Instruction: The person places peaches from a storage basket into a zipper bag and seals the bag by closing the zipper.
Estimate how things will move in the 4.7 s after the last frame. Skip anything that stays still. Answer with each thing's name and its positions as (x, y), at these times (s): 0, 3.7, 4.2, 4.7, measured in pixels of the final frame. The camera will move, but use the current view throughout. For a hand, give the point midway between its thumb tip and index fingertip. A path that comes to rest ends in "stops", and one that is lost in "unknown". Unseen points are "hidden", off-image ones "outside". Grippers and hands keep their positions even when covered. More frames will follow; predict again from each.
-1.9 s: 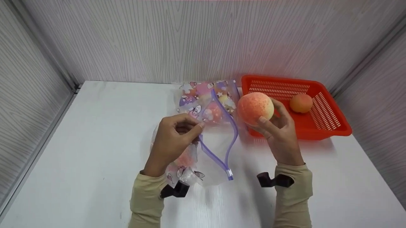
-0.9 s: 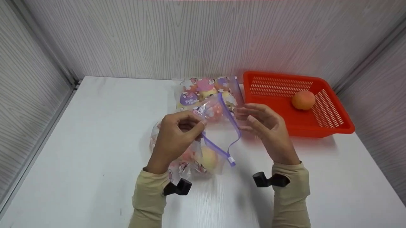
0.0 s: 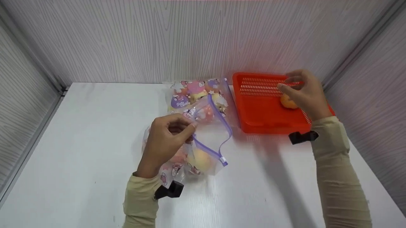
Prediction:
yellow peach with orange blush: (290, 100) hidden (288, 107) (284, 114)

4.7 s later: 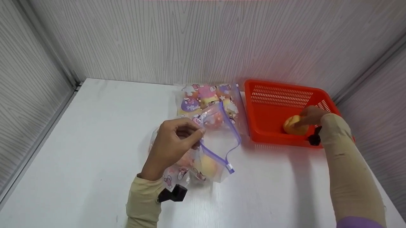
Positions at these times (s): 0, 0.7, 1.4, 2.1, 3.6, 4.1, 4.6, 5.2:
pink and yellow peach: (207, 165) (207, 165) (207, 165) (207, 165) (207, 165) (217, 152) (232, 158) (232, 160)
yellow peach with orange blush: (296, 125) (287, 111) (267, 109) (249, 122) (202, 146) (207, 123) (215, 135) (206, 137)
clear cartoon-print bag with purple zipper: (195, 149) (194, 149) (196, 150) (196, 151) (196, 151) (205, 149) (217, 140) (217, 137)
left hand: (201, 130) (202, 131) (204, 131) (205, 131) (203, 122) (198, 117) (193, 114) (181, 102)
right hand: (291, 119) (282, 106) (267, 104) (250, 120) (218, 157) (231, 128) (251, 115) (257, 117)

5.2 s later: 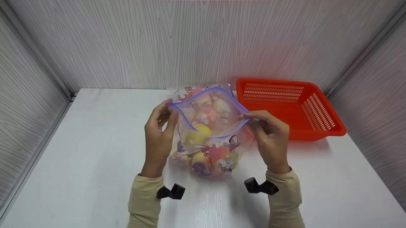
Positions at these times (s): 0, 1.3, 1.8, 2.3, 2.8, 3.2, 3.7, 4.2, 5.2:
pink and yellow peach: (223, 156) (229, 152) (232, 154) (233, 155) (234, 157) (235, 158) (235, 159) (235, 160) (238, 157)
left hand: (172, 104) (155, 107) (177, 101) (258, 115) (255, 112) (250, 110) (240, 109) (230, 108) (197, 105)
right hand: (245, 114) (262, 108) (263, 112) (260, 113) (261, 113) (264, 111) (264, 112) (264, 112) (269, 110)

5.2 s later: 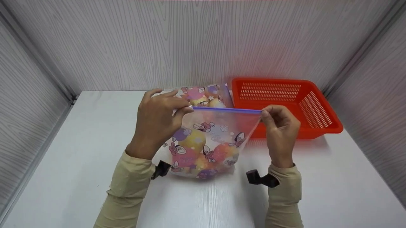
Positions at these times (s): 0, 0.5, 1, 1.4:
left hand: (188, 104) (168, 104) (156, 105) unknown

